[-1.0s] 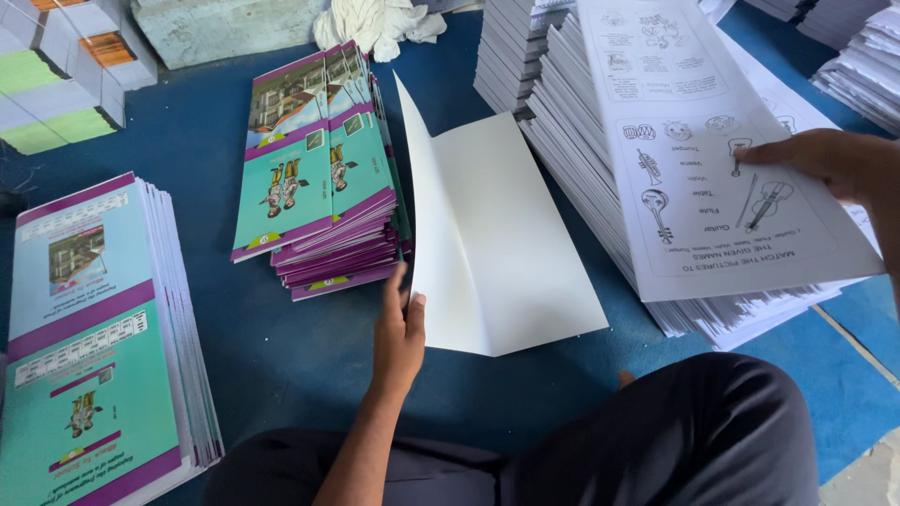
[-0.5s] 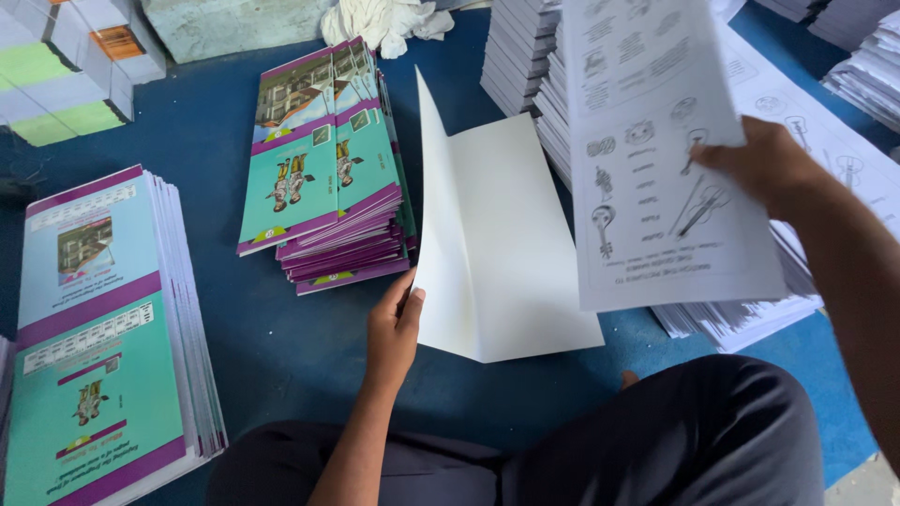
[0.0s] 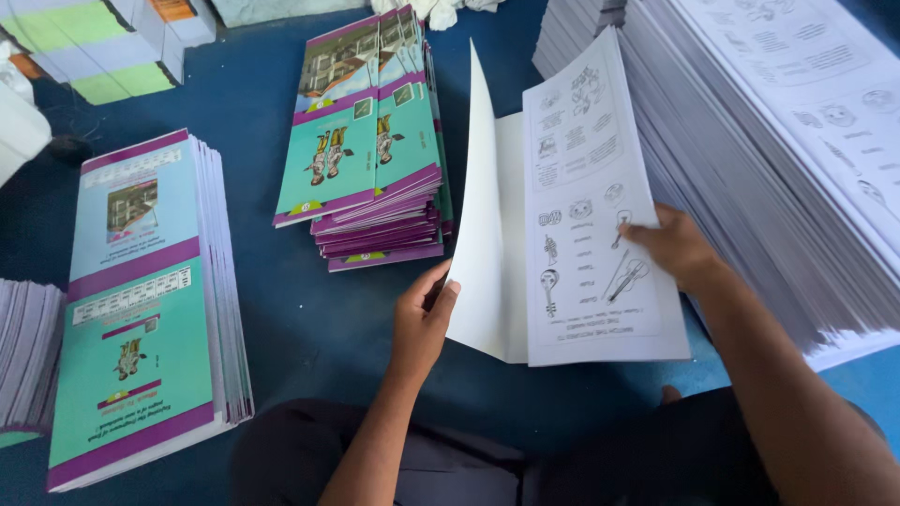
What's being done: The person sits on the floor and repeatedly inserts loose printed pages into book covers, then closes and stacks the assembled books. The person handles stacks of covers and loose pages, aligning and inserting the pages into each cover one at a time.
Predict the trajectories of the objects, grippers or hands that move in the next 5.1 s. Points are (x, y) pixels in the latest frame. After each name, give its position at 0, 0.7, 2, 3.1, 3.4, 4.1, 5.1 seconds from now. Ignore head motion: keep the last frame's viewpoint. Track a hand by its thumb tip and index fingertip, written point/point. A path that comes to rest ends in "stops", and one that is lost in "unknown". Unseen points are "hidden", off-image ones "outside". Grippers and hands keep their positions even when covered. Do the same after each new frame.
teal and purple book cover with white inside: (495, 232) (492, 224) (551, 227) (548, 221) (553, 213) (560, 219) (565, 146)
bundle of printed worksheet pages: (593, 208) (566, 215) hidden hidden hidden hidden hidden
left hand: (458, 285)/(458, 260) (462, 283)/(462, 260) (496, 356)/(511, 332) (509, 351)/(512, 330) (518, 353)/(521, 318) (522, 347)/(521, 316) (482, 167)/(475, 155)
right hand: (621, 229)/(624, 219) (586, 239)/(590, 226) (617, 221)/(595, 255) (575, 251)/(583, 241) (573, 239)/(585, 224) (571, 247)/(599, 226) (614, 196)/(611, 160)

